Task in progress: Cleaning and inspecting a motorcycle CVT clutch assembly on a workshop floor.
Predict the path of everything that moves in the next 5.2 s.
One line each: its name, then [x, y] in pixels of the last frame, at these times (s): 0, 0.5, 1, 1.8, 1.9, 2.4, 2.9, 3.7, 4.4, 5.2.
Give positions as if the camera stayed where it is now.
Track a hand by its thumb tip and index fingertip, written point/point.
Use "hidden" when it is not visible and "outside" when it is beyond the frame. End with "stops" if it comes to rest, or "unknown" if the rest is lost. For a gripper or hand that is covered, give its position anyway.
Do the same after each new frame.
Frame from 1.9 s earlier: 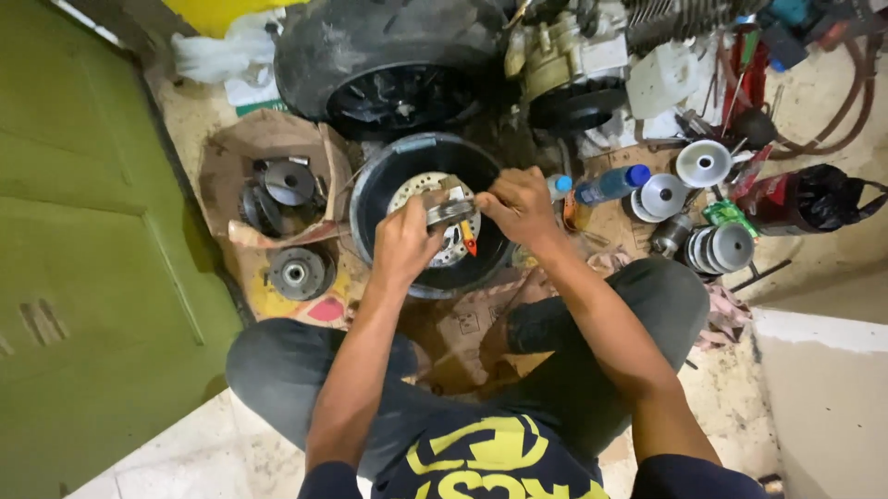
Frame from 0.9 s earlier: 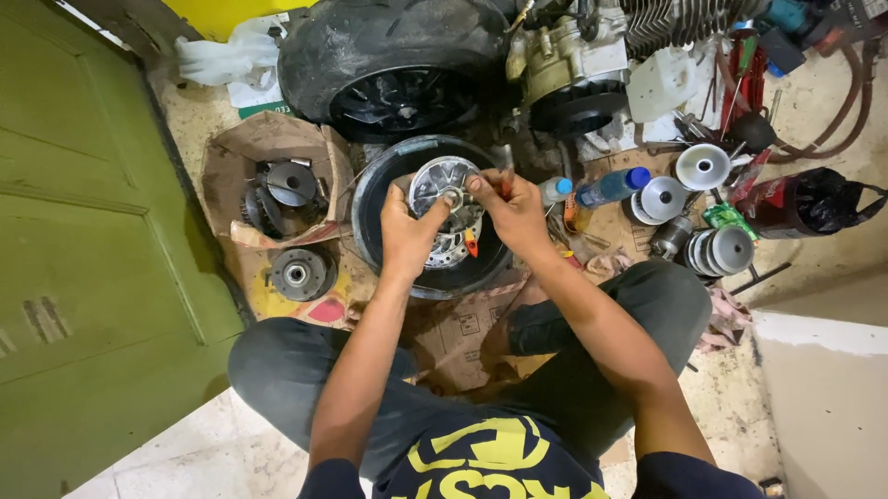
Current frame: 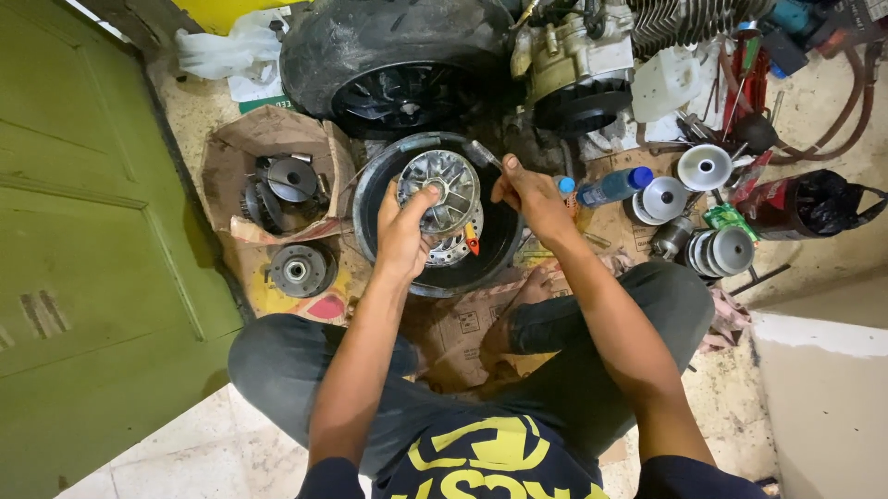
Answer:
silver finned variator pulley: [438, 191] [446, 207] [416, 190] [447, 201] [459, 204] [470, 197] [444, 200] stops
blue Mizone plastic bottle: [613, 187] [613, 187] [613, 187] [613, 187] [613, 187] [608, 183] [662, 159] [585, 222] [605, 242] [600, 239]
small gray sandpaper strip: [486, 154] hidden hidden hidden hidden hidden hidden [420, 189] [413, 192] hidden
left hand: [436, 185]/[416, 181] [452, 222]/[439, 198] [384, 179]/[397, 174] [425, 169]/[440, 177] [441, 173]/[451, 179] [447, 158]/[468, 172] [428, 182]/[439, 179] [435, 191]/[439, 180] [438, 199]/[431, 190] [409, 182]/[431, 189]
right hand: [509, 156]/[489, 198] [481, 186]/[497, 215] [457, 222]/[457, 205] [617, 218]/[586, 214] [621, 219]/[583, 210] [621, 187]/[601, 179] [665, 157]/[648, 147] [522, 217]/[561, 168] [538, 249]/[580, 180] [540, 248]/[578, 194]

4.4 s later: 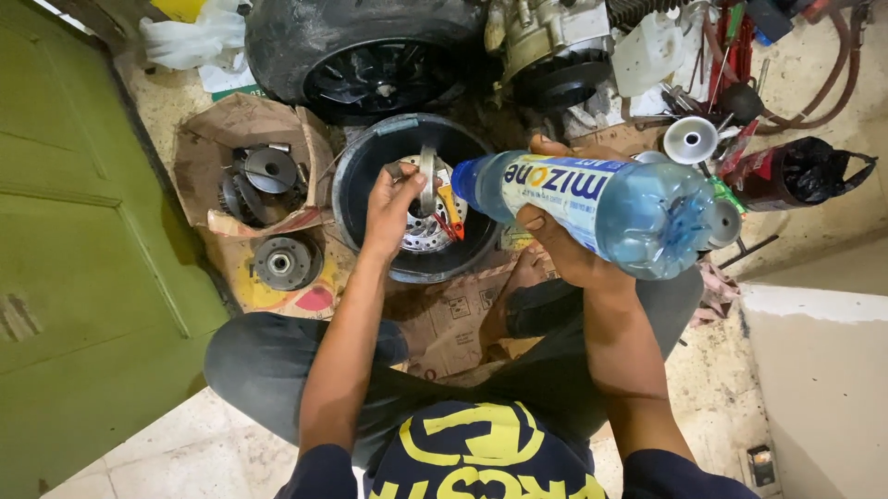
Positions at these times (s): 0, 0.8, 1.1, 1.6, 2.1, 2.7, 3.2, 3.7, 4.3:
silver finned variator pulley: [427, 180] [431, 181] [431, 182] [429, 183] [423, 178] [418, 175] [424, 167] [423, 177] [416, 163]
blue Mizone plastic bottle: [583, 202] [578, 202] [585, 191] [577, 199] [560, 216] [566, 192] [588, 201] [585, 209] [565, 217]
left hand: [421, 178]/[414, 169] [391, 161]/[414, 168] [392, 162]/[415, 168] [394, 166]/[408, 165] [394, 164]/[400, 163] [389, 169]/[394, 164] [412, 177]/[404, 161] [400, 172]/[401, 164] [391, 186]/[387, 161]
right hand: [520, 219]/[559, 145] [522, 218]/[559, 160] [517, 200]/[556, 137] [512, 216]/[553, 151] [520, 237]/[581, 158] [506, 233]/[568, 147] [533, 219]/[580, 156] [525, 242]/[574, 166] [529, 218]/[569, 157]

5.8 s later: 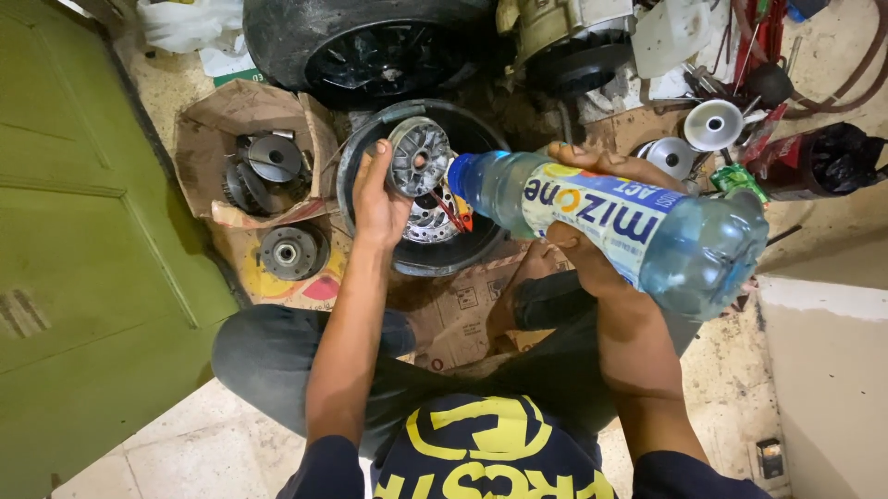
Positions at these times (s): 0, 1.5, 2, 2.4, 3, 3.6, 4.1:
silver finned variator pulley: [418, 157] [435, 174] [436, 173] [438, 175] [437, 171] [426, 158] [433, 165]
blue Mizone plastic bottle: [604, 219] [696, 241] [688, 218] [687, 229] [671, 238] [661, 246] [659, 255]
left hand: [384, 141]/[390, 142] [412, 164]/[413, 163] [406, 156]/[421, 156] [413, 169]/[417, 163] [413, 163]/[415, 164] [404, 185]/[400, 165] [407, 155]/[406, 160]
right hand: [564, 198]/[613, 138] [759, 341]/[713, 192] [729, 292]/[693, 174] [750, 322]/[698, 188] [712, 310]/[659, 190] [709, 267]/[647, 201] [694, 288]/[650, 210]

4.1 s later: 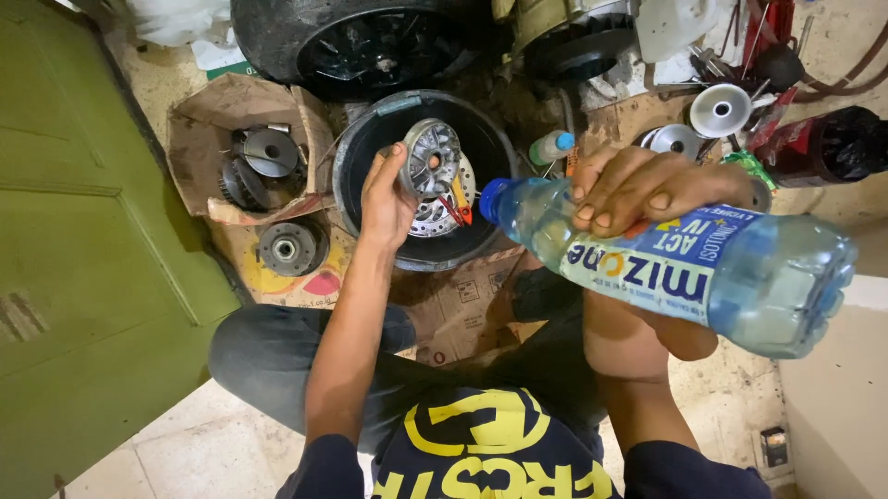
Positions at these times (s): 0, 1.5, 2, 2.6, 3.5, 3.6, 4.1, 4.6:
silver finned variator pulley: [429, 158] [431, 155] [430, 153] [431, 155] [434, 164] [435, 164] [441, 177] [448, 181]
blue Mizone plastic bottle: [660, 255] [668, 274] [670, 274] [666, 268] [680, 274] [675, 278] [659, 270] [651, 268]
small gray sandpaper strip: hidden [386, 149] [385, 150] [384, 150] [389, 149] [390, 149] [398, 150] [404, 150]
left hand: [402, 148]/[401, 154] [406, 169]/[403, 153] [405, 174]/[402, 156] [406, 177]/[405, 157] [406, 151]/[407, 156] [406, 148]/[410, 151] [406, 153]/[435, 157] [414, 156]/[433, 165]
right hand: [698, 289]/[651, 209] [723, 314]/[653, 228] [714, 310]/[656, 224] [720, 304]/[648, 226] [738, 317]/[680, 228] [733, 320]/[667, 236] [713, 308]/[644, 224] [709, 296]/[634, 222]

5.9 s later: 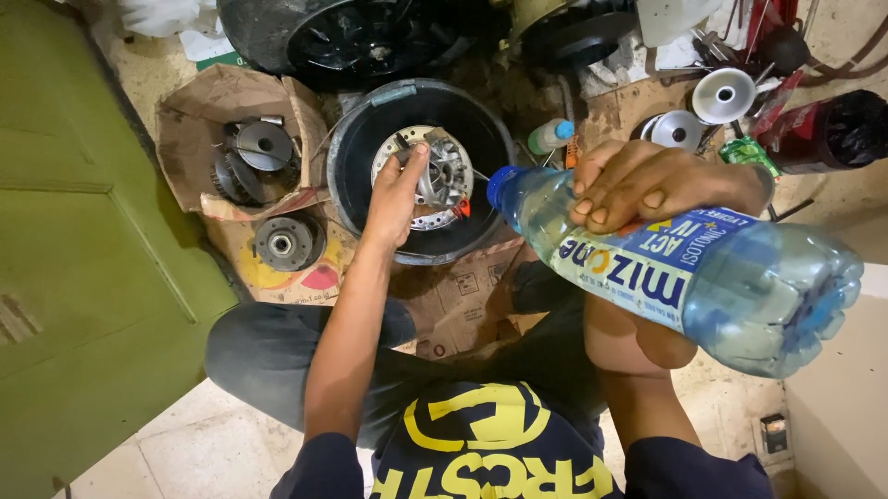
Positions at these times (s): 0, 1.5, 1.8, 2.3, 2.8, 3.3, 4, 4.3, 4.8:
silver finned variator pulley: [443, 172] [426, 180] [426, 180] [421, 173] [422, 167] [422, 164] [418, 158] stops
blue Mizone plastic bottle: [660, 259] [652, 265] [674, 259] [664, 274] [671, 280] [669, 286] [673, 288] [682, 291] [685, 293]
small gray sandpaper strip: [402, 146] [391, 153] [391, 151] [385, 146] [380, 140] [377, 138] [368, 138] stops
left hand: [424, 148]/[430, 151] [422, 149]/[411, 157] [421, 148]/[415, 154] [404, 129]/[409, 149] [407, 149]/[402, 139] [410, 153]/[401, 140] [390, 143]/[393, 140] stops
right hand: [720, 298]/[646, 210] [691, 295]/[633, 219] [725, 281]/[654, 211] [704, 305]/[641, 229] [703, 309]/[642, 234] [721, 301]/[641, 240] [702, 300]/[641, 246] [728, 301]/[651, 250] [736, 301]/[655, 251]

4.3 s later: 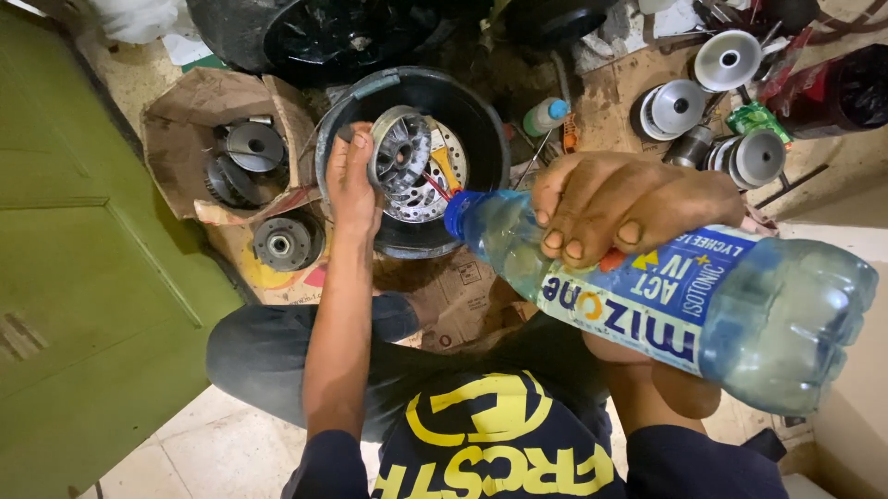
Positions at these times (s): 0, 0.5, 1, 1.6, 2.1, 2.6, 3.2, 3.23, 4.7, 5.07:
silver finned variator pulley: [398, 150] [398, 145] [401, 147] [397, 137] [385, 132] [390, 131] [401, 139] [401, 141] [399, 148] [396, 148]
blue Mizone plastic bottle: [652, 287] [654, 289] [653, 292] [655, 306] [654, 253] [641, 181] [665, 219] [666, 218] [684, 246] [685, 246]
left hand: [366, 137]/[371, 131] [366, 140]/[366, 130] [377, 150]/[370, 131] [352, 132]/[369, 123] [348, 150]/[347, 124] [364, 153]/[357, 127] [380, 140]/[367, 129] [380, 140]/[367, 129] [385, 146]/[365, 134] [380, 141]/[361, 134]
right hand: [700, 296]/[619, 244] [706, 297]/[622, 245] [689, 289]/[617, 250] [654, 293]/[628, 264] [694, 295]/[626, 201] [588, 198]/[648, 131] [663, 265]/[662, 176] [659, 269]/[664, 174] [652, 319]/[676, 199] [656, 324]/[687, 198]

